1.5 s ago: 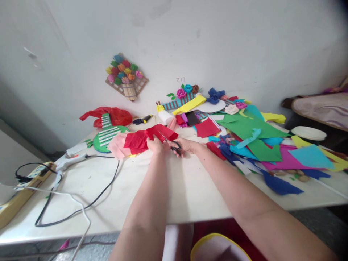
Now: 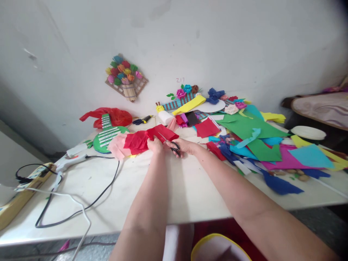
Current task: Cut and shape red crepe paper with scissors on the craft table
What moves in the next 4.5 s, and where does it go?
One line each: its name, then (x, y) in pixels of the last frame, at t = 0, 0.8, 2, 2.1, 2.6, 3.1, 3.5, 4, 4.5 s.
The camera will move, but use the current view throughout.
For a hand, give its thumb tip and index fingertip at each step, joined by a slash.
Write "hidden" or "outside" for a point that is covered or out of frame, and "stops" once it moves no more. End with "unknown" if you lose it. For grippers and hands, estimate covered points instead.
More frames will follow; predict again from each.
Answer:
right hand: (167, 143)/(172, 149) (167, 140)/(171, 148) (166, 142)/(169, 142) (166, 142)/(169, 142) (168, 140)/(172, 144) (167, 139)/(172, 144) (167, 140)/(171, 144) (166, 141)/(170, 144) (169, 137)/(173, 146)

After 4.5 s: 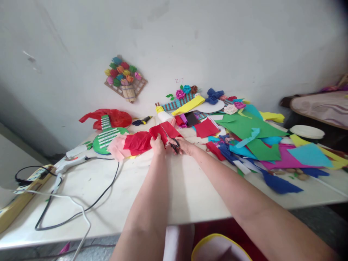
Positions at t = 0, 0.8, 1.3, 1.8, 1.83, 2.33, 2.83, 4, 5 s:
right hand: (169, 138)/(172, 147) (167, 139)/(170, 145) (166, 141)/(171, 145) (169, 138)/(172, 146) (169, 138)/(172, 146) (169, 138)/(173, 145) (167, 138)/(171, 143) (169, 137)/(173, 143) (171, 135)/(173, 140)

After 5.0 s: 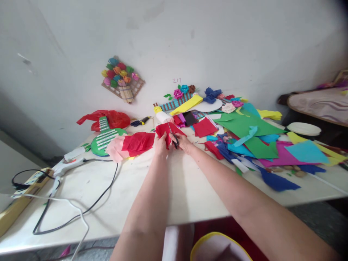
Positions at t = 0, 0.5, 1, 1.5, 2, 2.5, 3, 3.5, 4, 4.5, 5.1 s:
black-handled scissors: (174, 138) (174, 138) (175, 137) (176, 137) (175, 136) (177, 135) (177, 135) (176, 135) (177, 136) (178, 138) (185, 141)
red crepe paper sheet: (165, 133) (164, 133) (166, 134) (166, 134) (166, 134) (167, 134) (167, 134) (167, 134) (166, 134) (157, 135) (156, 135)
red crepe paper strip: hidden hidden (184, 133) (184, 133) (184, 133) (184, 133) (184, 133) (184, 133) (184, 133) (172, 142) (180, 138)
left hand: (167, 132)/(165, 134) (167, 132)/(165, 134) (169, 133)/(168, 134) (170, 132)/(169, 134) (170, 133)/(169, 134) (170, 132)/(170, 134) (170, 133)/(170, 134) (169, 133)/(168, 133) (168, 132)/(168, 133) (157, 132)/(155, 133) (156, 133)/(154, 134)
right hand: (169, 135)/(171, 140) (169, 135)/(171, 139) (171, 133)/(174, 139) (172, 133)/(175, 139) (171, 134)/(173, 137) (173, 132)/(175, 139) (173, 131)/(175, 138) (171, 133)/(174, 136) (174, 130)/(175, 136) (173, 133)/(174, 140) (176, 139)/(184, 145)

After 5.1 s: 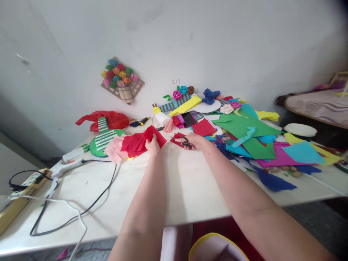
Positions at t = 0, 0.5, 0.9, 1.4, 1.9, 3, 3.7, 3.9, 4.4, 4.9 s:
black-handled scissors: (184, 142) (183, 140) (182, 138) (178, 143) (177, 144) (179, 146) stops
red crepe paper sheet: (155, 136) (157, 136) (159, 135) (161, 135) (162, 135) (167, 136) (164, 134) (165, 134) (165, 134) (169, 134)
red crepe paper strip: (178, 138) (188, 134) (195, 131) stops
left hand: (155, 134)/(153, 135) (157, 133)/(156, 135) (159, 133)/(157, 134) (162, 133)/(160, 133) (163, 133)/(162, 133) (167, 133)/(165, 132) (163, 132)/(163, 133) (162, 132)/(162, 133) (162, 131)/(162, 133) (171, 135)/(169, 134)

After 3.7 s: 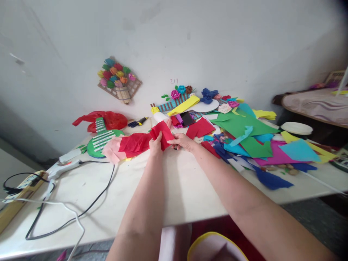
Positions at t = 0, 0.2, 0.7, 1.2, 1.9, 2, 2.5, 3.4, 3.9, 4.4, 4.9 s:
red crepe paper sheet: (163, 134) (163, 134) (164, 134) (168, 134) (168, 131) (168, 133) (170, 138) (170, 134) (172, 136) (172, 136) (171, 128)
red crepe paper piece: hidden hidden hidden hidden hidden hidden hidden (156, 137) (139, 139) (139, 142) (134, 144)
left hand: (161, 132)/(161, 133) (161, 132)/(160, 133) (160, 131)/(161, 132) (169, 135)/(167, 134) (168, 137)/(163, 130) (166, 134)/(155, 128) (167, 134)/(165, 136) (148, 134)/(150, 135) (127, 138)/(129, 137) (129, 133)/(123, 132) (175, 132)/(182, 146)
right hand: (168, 143)/(170, 142) (168, 145)/(169, 142) (171, 141)/(170, 142) (177, 134)/(175, 135) (175, 130)/(175, 133) (175, 131)/(175, 133) (175, 132)/(173, 134) (177, 133)/(175, 134) (178, 134)/(177, 135) (178, 135)/(177, 135) (178, 129)/(180, 128)

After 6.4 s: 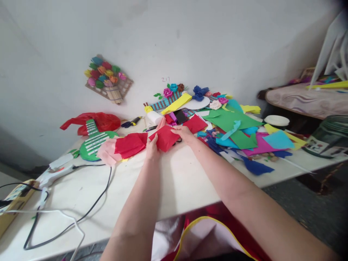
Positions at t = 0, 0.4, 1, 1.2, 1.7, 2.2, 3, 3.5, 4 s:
black-handled scissors: hidden hidden hidden hidden (173, 140) (173, 138) (188, 132) (196, 128) (194, 127)
red crepe paper sheet: (165, 138) (165, 138) (165, 141) (165, 141) (155, 138) (159, 138) stops
left hand: (158, 134)/(157, 133) (158, 135)/(156, 130) (156, 134)/(157, 134) (156, 134)/(154, 131) (146, 136)/(145, 131) (149, 136)/(149, 132) stops
right hand: (171, 130)/(172, 132) (176, 123)/(169, 132) (170, 137)/(170, 138) (169, 137)/(171, 139) (173, 138)/(176, 136) (176, 139)/(174, 138) (189, 132)/(190, 128) (200, 128)/(203, 126) (198, 128)/(197, 127)

